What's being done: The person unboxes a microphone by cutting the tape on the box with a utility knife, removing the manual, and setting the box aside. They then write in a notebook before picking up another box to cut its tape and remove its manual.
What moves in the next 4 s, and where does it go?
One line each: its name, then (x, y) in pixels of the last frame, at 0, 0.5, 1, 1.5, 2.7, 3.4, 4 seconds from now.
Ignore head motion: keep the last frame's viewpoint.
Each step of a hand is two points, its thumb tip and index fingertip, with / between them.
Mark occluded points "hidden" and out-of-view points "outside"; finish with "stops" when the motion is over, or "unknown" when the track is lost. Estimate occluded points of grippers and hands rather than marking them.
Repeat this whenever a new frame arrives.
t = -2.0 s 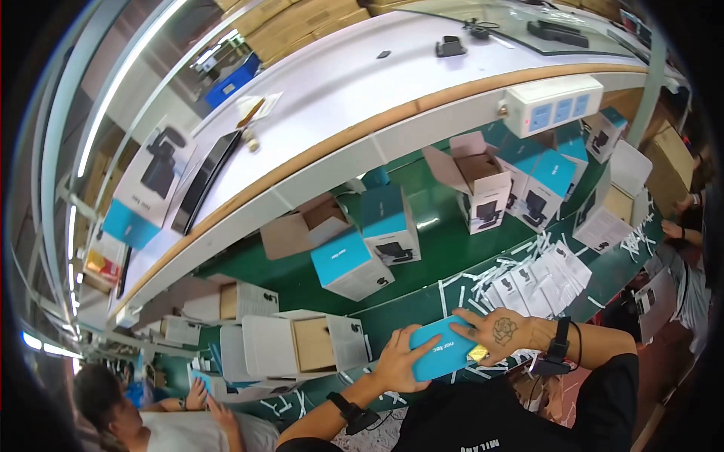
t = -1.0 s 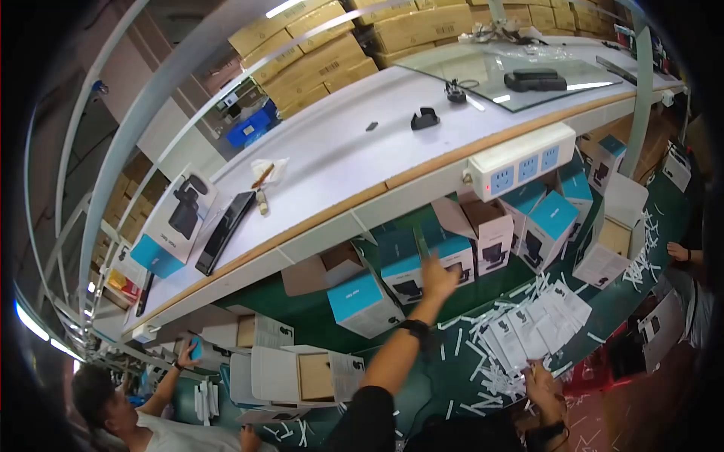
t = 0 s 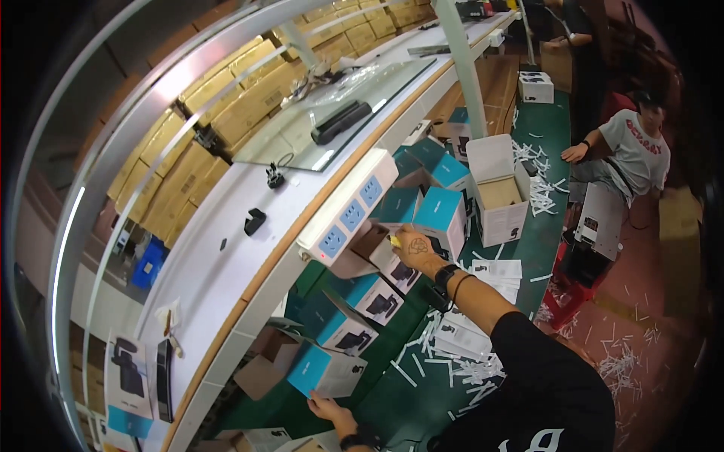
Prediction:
teal and white microphone box: (393, 260) (411, 284) (401, 373) (402, 401) (392, 401) (392, 405) (393, 419)
yellow utility knife: (395, 241) (380, 259) (400, 429) (465, 352) (408, 414) (450, 354) hidden
left hand: (311, 394)/(306, 396) (407, 391)/(384, 383) (434, 398)/(415, 387) (414, 436)/(400, 428) (381, 427)/(337, 415) (384, 416)/(357, 408) outside
right hand: (391, 251)/(391, 235) (389, 266)/(383, 262) (397, 424)/(398, 419) (465, 353)/(467, 346) (405, 418)/(403, 415) (433, 358)/(427, 352) (440, 350)/(433, 340)

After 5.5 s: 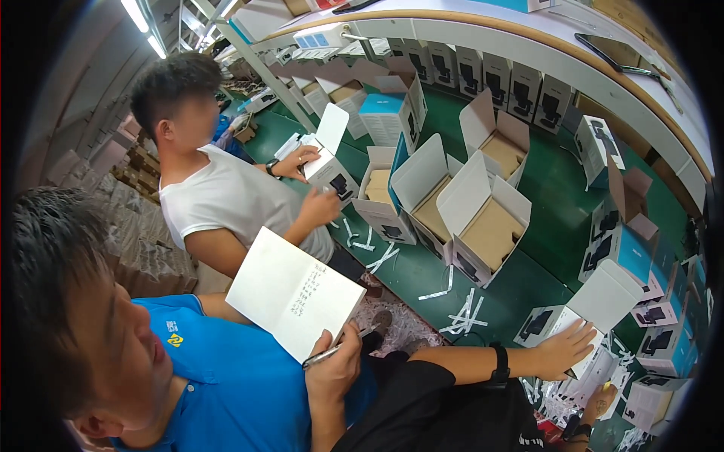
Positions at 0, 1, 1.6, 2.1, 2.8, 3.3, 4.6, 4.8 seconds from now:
teal and white microphone box: (562, 337) (559, 332) (557, 334) (567, 332) (589, 286) stops
yellow utility knife: (606, 388) (578, 372) (584, 364) (588, 357) (589, 360) (587, 365) stops
white notebook: (295, 297) hidden hidden hidden (360, 300) (397, 311) (566, 341) (573, 343)
left hand: (567, 382)/(592, 346) (558, 379)/(581, 351) (557, 377)/(580, 351) (558, 374)/(585, 351) (375, 279)/(380, 247) (402, 289)/(417, 268) (563, 325)/(578, 303) (563, 323)/(580, 299)
right hand: (603, 388)/(609, 386) (577, 367)/(597, 353) (590, 368)/(587, 372) (590, 364)/(592, 355) (600, 364)/(610, 354) (606, 357)/(615, 346) (593, 332)/(603, 325) (598, 331)/(613, 324)

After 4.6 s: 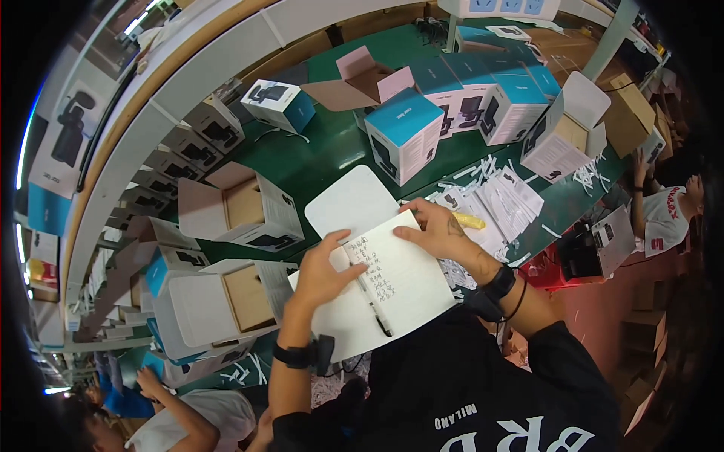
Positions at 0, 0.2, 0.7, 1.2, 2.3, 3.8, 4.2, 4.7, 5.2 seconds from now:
black pen: (376, 310) (376, 310) (381, 305) (424, 268) (428, 312) stops
left hand: (364, 271)/(353, 241) (364, 268)/(345, 241) (362, 261)/(336, 244) (381, 316)/(365, 301) (391, 334)/(398, 321) stops
right hand: (401, 232)/(405, 211) (401, 226)/(405, 203) (397, 307)/(388, 301) (427, 267)/(434, 261) (391, 307)/(409, 307) (391, 303)/(409, 305) stops

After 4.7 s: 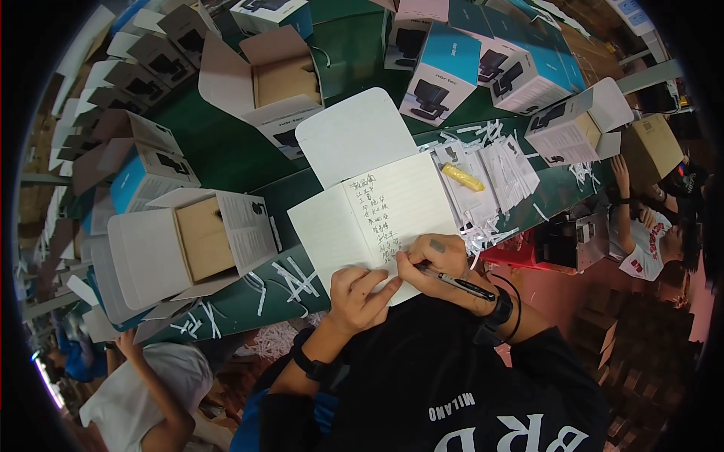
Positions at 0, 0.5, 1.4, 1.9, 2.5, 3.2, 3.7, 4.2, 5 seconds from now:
black pen: (455, 281) (455, 281) (457, 284) (461, 278) (460, 276) (462, 276) (464, 276) (465, 275) (398, 227)
right hand: (397, 257)/(420, 263) (398, 258)/(419, 265) (403, 257)/(424, 263) (409, 252)/(429, 261) (406, 253)/(427, 258) (413, 251)/(434, 258) (415, 249)/(437, 257) (419, 250)/(441, 259) (420, 221)/(411, 195)

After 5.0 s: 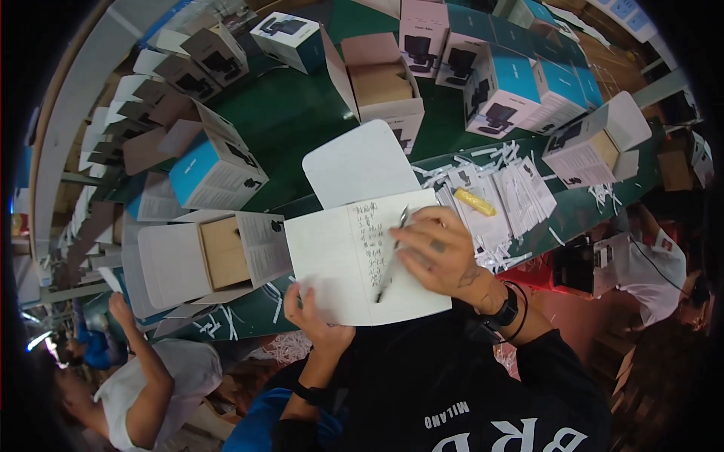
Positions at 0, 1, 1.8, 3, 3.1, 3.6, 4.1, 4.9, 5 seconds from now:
teal and white microphone box: (360, 169) (360, 169) (360, 169) (350, 262) (349, 263) (345, 259) (323, 275) (340, 258) (344, 258)
yellow utility knife: (475, 202) (475, 202) (475, 202) (427, 230) (404, 227) (419, 265) (386, 296) (414, 274) (416, 274)
white notebook: (366, 260) (345, 279) (155, 385) stops
black pen: (391, 255) (163, 371) stops
left hand: (344, 303)/(322, 289) (357, 345)/(351, 328) (297, 393)/(294, 391) (341, 264)/(285, 213) (342, 265)/(283, 217) (381, 315)/(363, 261) (293, 313)/(264, 286) (377, 315)/(360, 271) unknown
right hand: (409, 251)/(398, 229) (412, 252)/(403, 240) (342, 355)/(324, 362) (408, 242)/(423, 215) (382, 252)/(404, 216) (413, 276)/(424, 239) (392, 299)/(377, 271) (412, 283)/(410, 262) (413, 283)/(409, 262)

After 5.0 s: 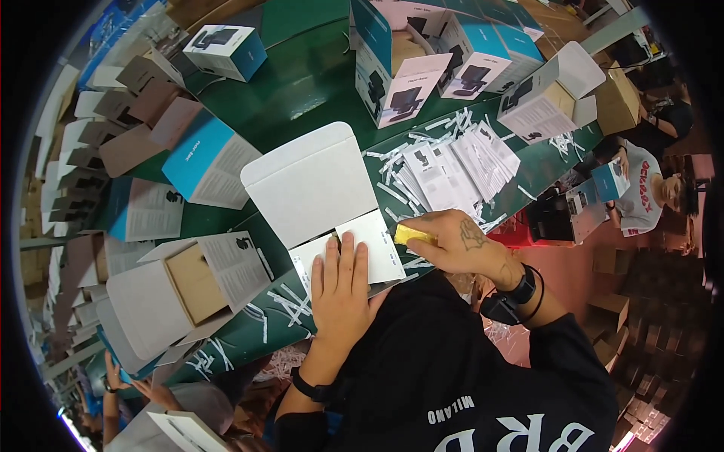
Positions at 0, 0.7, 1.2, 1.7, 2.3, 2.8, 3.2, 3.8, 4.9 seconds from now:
teal and white microphone box: (340, 238) (359, 236) (346, 235) (343, 239) (331, 247) (329, 247) (335, 251) (341, 245) (337, 261)
yellow utility knife: (414, 236) (428, 208) hidden hidden (347, 240) (331, 255) (319, 271) (415, 141) (406, 293)
right hand: (413, 246)/(404, 228) (424, 224)/(415, 213) (408, 208)/(434, 209) (466, 219)/(476, 225) (333, 253)/(347, 241) (317, 268)/(332, 251) (307, 283)/(314, 263) (381, 160)/(405, 112) (388, 288)/(386, 294)

